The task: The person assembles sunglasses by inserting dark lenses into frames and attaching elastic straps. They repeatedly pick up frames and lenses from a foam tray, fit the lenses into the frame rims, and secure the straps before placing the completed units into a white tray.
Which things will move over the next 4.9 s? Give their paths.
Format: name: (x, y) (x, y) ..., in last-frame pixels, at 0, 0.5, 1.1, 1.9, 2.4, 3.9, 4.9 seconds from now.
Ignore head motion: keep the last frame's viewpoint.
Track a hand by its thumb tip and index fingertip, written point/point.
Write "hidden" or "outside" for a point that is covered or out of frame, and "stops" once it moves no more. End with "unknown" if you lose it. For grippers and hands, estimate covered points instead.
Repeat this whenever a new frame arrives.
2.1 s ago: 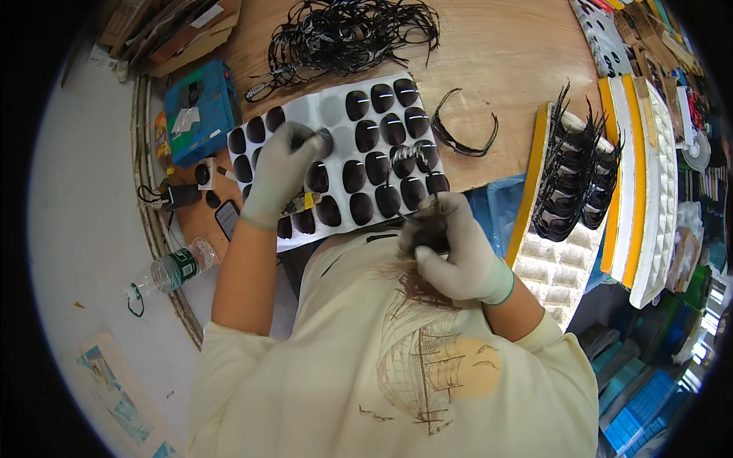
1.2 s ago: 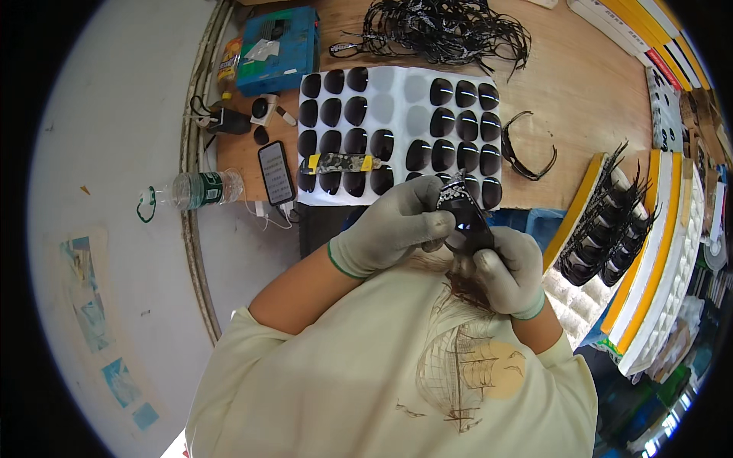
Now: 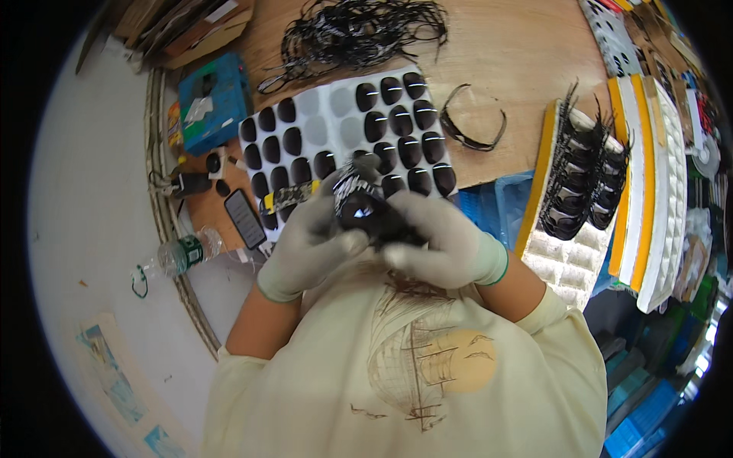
black sunglasses with patterned temples: (372, 215) (482, 151) (479, 137) (474, 140) (474, 136) (461, 223) (582, 240)
black sunglasses: (470, 140) (470, 140) (470, 140) (472, 138) (473, 135) (476, 218) (584, 238)
left hand: (361, 230)/(370, 207) (359, 205)/(357, 171) (333, 206)/(343, 196) (346, 215)/(351, 204) (350, 223)/(354, 210) (406, 197)/(429, 204) (471, 224)/(465, 223)
right hand: (391, 255)/(377, 225) (483, 180)/(477, 164) (467, 146)/(470, 126) (449, 145)/(463, 134) (447, 139)/(464, 130) (477, 250)/(502, 199) (570, 243)/(571, 231)

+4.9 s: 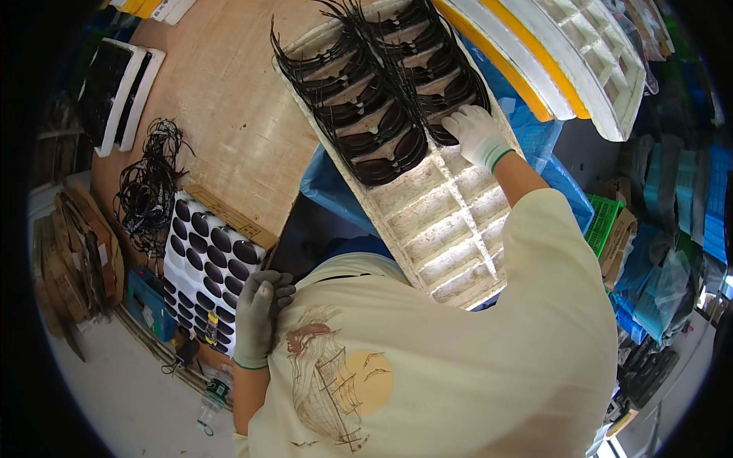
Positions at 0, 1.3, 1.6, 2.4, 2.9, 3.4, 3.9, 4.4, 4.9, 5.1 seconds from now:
black sunglasses with patterned temples: (456, 132) (419, 89) stops
black sunglasses: (456, 127) (412, 84) stops
black sunglasses frame with patterned temples: (159, 265) (159, 265) (159, 265) (159, 265) (159, 265) (159, 265) (172, 257) (142, 260) (147, 322) (184, 347)
dark sunglass lens: (177, 247) (177, 247) (177, 247) (177, 247) (177, 247) (177, 247) (177, 247) (181, 243) (179, 273) (188, 318)
left hand: (266, 283)/(276, 275) (258, 304)/(267, 296) (265, 308)/(274, 297) (230, 345)/(237, 333) (211, 375)/(214, 362) (133, 243)/(137, 243) (158, 244)/(163, 245) (138, 259)/(139, 256) (155, 328)/(155, 309) (198, 358)/(196, 341)
right hand: (461, 137)/(449, 125) (451, 175)/(463, 167) (439, 150)/(454, 141) (372, 170)/(384, 145) (210, 253)/(207, 244) (226, 186)/(227, 179) (257, 169)/(265, 165) (192, 243)/(185, 223) (200, 276)/(190, 278) (202, 312)/(188, 300)

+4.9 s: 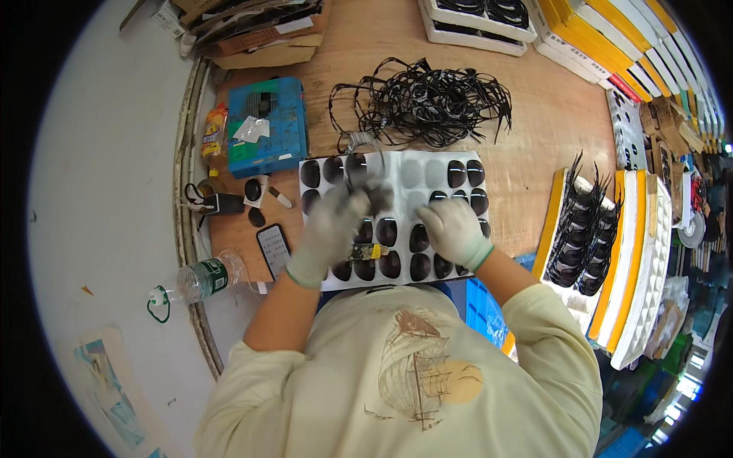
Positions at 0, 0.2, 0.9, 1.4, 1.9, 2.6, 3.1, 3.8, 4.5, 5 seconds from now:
black sunglasses frame with patterned temples: (364, 177) (360, 255) (353, 332) (416, 307) (414, 300) (347, 327) (362, 321) (474, 278) (406, 297) (365, 318)
dark sunglass lens: (436, 200) (422, 247) (360, 328) (420, 302) (420, 294) (358, 319) (365, 316) (472, 288) (411, 318) hidden
dark sunglass lens: (356, 166) (356, 166) (356, 166) (356, 166) (356, 166) (356, 166) (356, 166) (353, 162) (401, 286) (363, 306)
left hand: (360, 195)/(372, 179) (361, 280)/(369, 259) (351, 338)/(361, 321) (407, 314)/(407, 306) (403, 305)/(402, 306) (351, 337)/(354, 305) (362, 337)/(361, 308) (358, 173)/(338, 159) (387, 281)/(393, 271) (348, 306)/(362, 298)
right hand: (431, 221)/(421, 209) (428, 255)/(431, 233) (387, 322)/(371, 320) (445, 292)/(428, 294) (436, 292)/(422, 297) (370, 333)/(370, 331) (378, 328)/(377, 321) (471, 306)/(470, 259) (424, 303)/(413, 295) (388, 323)/(374, 319)

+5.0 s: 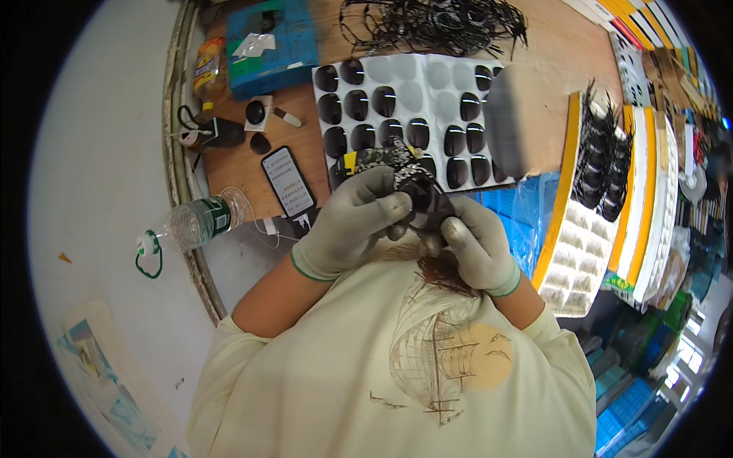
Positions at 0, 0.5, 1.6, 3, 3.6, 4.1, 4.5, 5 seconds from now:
black sunglasses frame with patterned temples: (428, 206) (447, 223) (463, 187) (538, 145) stops
dark sunglass lens: (420, 197) (430, 214) (471, 161) hidden hidden hidden hidden hidden
dark sunglass lens: (483, 78) (483, 78) (483, 78) (473, 163) (461, 196) (501, 163) (495, 157) (454, 185)
black sunglasses frame with patterned temples: hidden hidden hidden (443, 183) (457, 201) (500, 169) (493, 165) (451, 192)
left hand: (403, 196)/(413, 191) (417, 216)/(420, 212) (459, 187)/(450, 187) (419, 198)/(423, 182) (441, 218)/(436, 209) (495, 187)/(487, 184) (492, 182)/(479, 180) (435, 211)/(428, 208)
right hand: (446, 222)/(426, 220) (450, 246)/(434, 240) (471, 193)/(474, 190) (480, 177)/(474, 129) (484, 189)/(457, 185) (522, 154)/(501, 168) (520, 146)/(497, 156) (471, 180)/(455, 198)

